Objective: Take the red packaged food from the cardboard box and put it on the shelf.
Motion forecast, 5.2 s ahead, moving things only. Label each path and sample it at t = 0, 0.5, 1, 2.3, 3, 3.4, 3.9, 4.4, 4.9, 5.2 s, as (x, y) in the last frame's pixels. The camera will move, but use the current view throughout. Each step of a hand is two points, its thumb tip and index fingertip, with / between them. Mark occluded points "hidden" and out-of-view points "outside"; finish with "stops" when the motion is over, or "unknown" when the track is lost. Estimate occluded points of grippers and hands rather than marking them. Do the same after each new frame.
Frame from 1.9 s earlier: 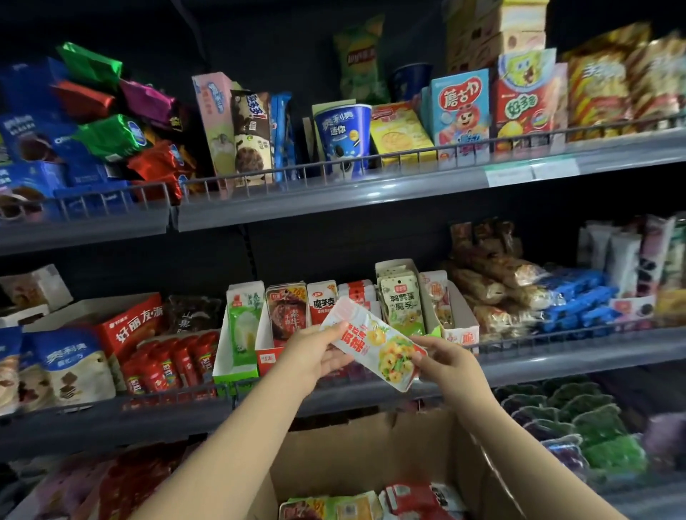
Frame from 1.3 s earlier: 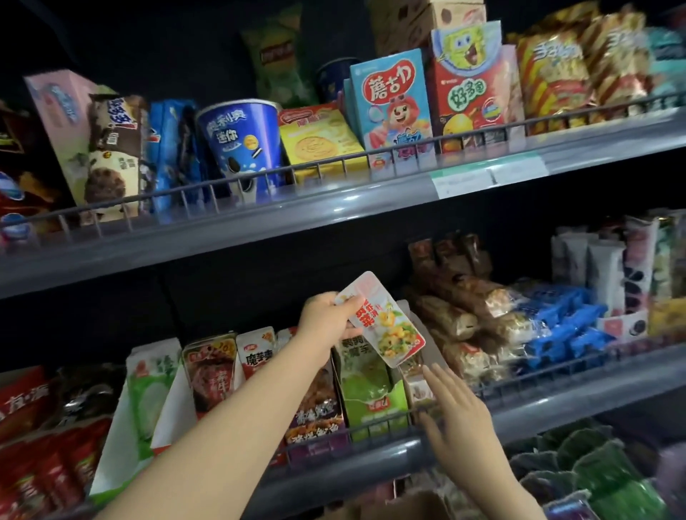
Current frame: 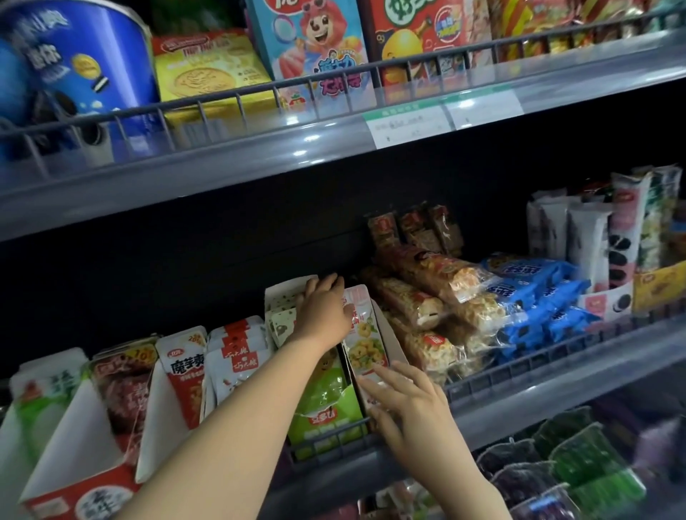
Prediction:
pink and green snack packet: (363, 335) (357, 322) stops
red and white snack packet: hidden hidden hidden outside outside outside outside outside outside (146, 434)
left hand: (348, 299)/(340, 271) (310, 393)/(308, 341) outside outside outside outside outside outside outside (89, 517)/(92, 472)
right hand: (376, 409)/(355, 384) (364, 436)/(349, 386) outside outside outside outside outside (159, 484)/(164, 507) (148, 444)/(152, 458) (171, 365)/(188, 362)

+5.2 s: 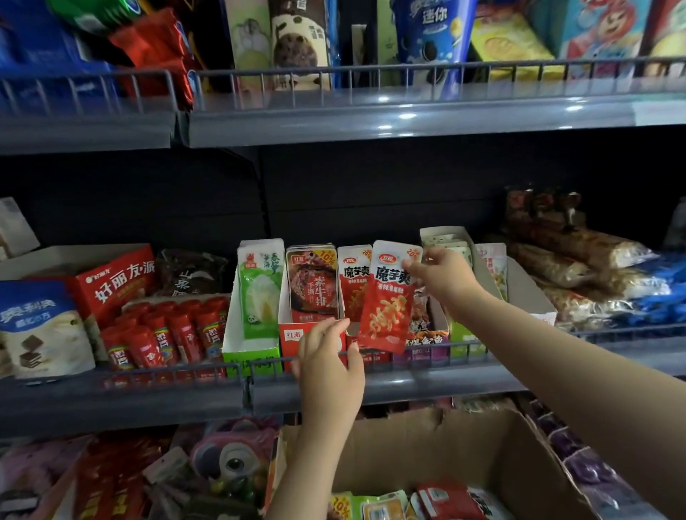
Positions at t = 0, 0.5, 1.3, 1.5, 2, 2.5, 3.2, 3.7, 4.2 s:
red and white snack packet: (389, 297) (361, 287) stops
red and white snack packet: hidden hidden hidden hidden hidden hidden outside outside (438, 469)
left hand: (350, 338)/(345, 313) (371, 359)/(362, 342) (364, 364)/(361, 343) (366, 377)/(363, 345) (368, 367)/(368, 331) (410, 465)/(405, 436) outside (395, 519)/outside (415, 424)/(414, 422)
right hand: (401, 257)/(404, 260) (365, 252)/(367, 247) (370, 253)/(369, 248) (367, 255)/(375, 248) (387, 274)/(392, 267) (443, 453)/(442, 440) outside outside (434, 438)/(440, 462)

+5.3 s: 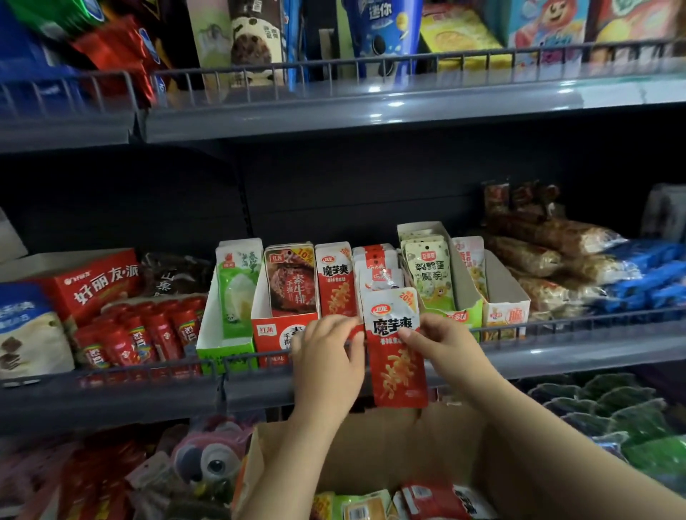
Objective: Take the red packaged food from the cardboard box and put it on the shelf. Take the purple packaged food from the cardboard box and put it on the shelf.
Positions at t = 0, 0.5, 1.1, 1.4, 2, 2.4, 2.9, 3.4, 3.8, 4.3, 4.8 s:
red and white snack packet: (394, 347) (349, 271) (336, 282) stops
red and white snack packet: hidden hidden hidden hidden hidden hidden hidden outside outside outside (377, 519)
left hand: (360, 326)/(357, 310) (326, 341)/(335, 308) (329, 339)/(336, 306) (329, 339)/(335, 307) (328, 341)/(336, 308) (326, 341)/(326, 295) (361, 396)/(364, 361) (387, 489)/(391, 483) outside outside (359, 469)/(362, 472)
right hand: (397, 327)/(402, 336) (351, 249)/(357, 246) (341, 266)/(345, 247) (345, 256)/(344, 240) (346, 260)/(341, 239) (345, 261)/(349, 240) (395, 384)/(397, 368) outside/(421, 518) outside outside (397, 469)/(397, 470)

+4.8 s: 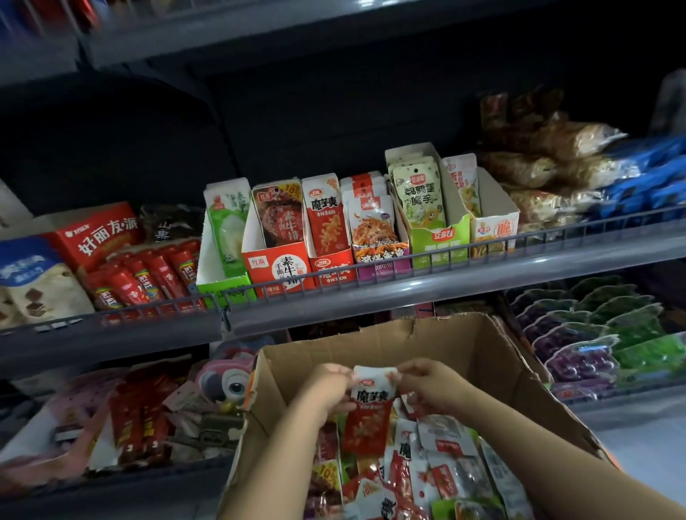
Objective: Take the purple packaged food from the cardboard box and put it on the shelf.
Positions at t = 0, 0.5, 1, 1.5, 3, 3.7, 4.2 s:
red and white snack packet: (370, 412) (382, 358) (372, 349) (369, 343) (328, 218) stops
left hand: (355, 377)/(358, 379) (351, 306)/(356, 313) (369, 298)/(373, 302) (365, 291)/(366, 294) (322, 297)/(322, 266) (318, 287)/(316, 254) (346, 319)/(349, 290)
right hand: (389, 373)/(390, 376) (392, 316)/(391, 341) (382, 312)/(385, 329) (374, 303)/(373, 318) (332, 181)/(328, 179) (330, 188)/(329, 172) (361, 281)/(360, 271)

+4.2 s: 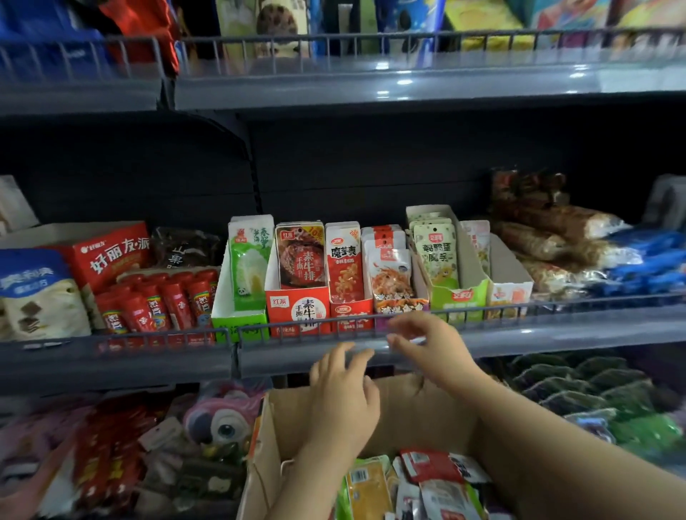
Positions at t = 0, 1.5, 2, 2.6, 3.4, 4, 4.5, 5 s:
purple and white snack packet: hidden outside (367, 490) (368, 417) (391, 399) (416, 384) (405, 256) (395, 278)
left hand: (369, 373)/(372, 342) outside (357, 444)/(360, 448) (365, 408)/(377, 430) (396, 387)/(390, 389) (402, 327)/(399, 319) (399, 217)/(404, 214) (396, 245)/(399, 240)
right hand: (386, 335)/(385, 323) outside (384, 430)/(383, 450) (401, 368)/(386, 380) (411, 353)/(397, 362) (417, 329)/(408, 321) (438, 321)/(434, 295) (423, 352)/(426, 300)

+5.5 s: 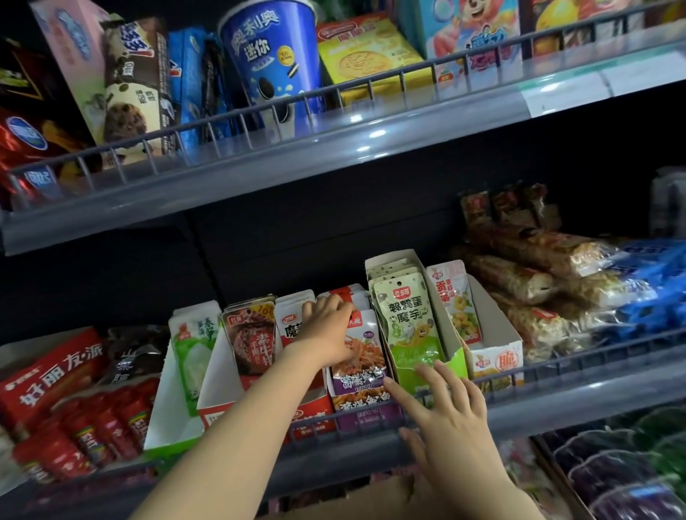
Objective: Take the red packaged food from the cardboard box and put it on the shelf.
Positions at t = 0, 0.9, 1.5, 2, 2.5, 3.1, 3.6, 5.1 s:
red and white snack packet: hidden hidden hidden hidden outside outside outside (271, 347)
left hand: (358, 350)/(356, 301) (359, 348)/(353, 293) (361, 352)/(336, 286) (351, 377)/(326, 331) outside outside outside (286, 441)/(280, 390)
right hand: (399, 455)/(389, 384) (398, 452)/(388, 386) (401, 451)/(390, 386) (405, 464)/(394, 406) outside outside outside (297, 294)/(304, 304)

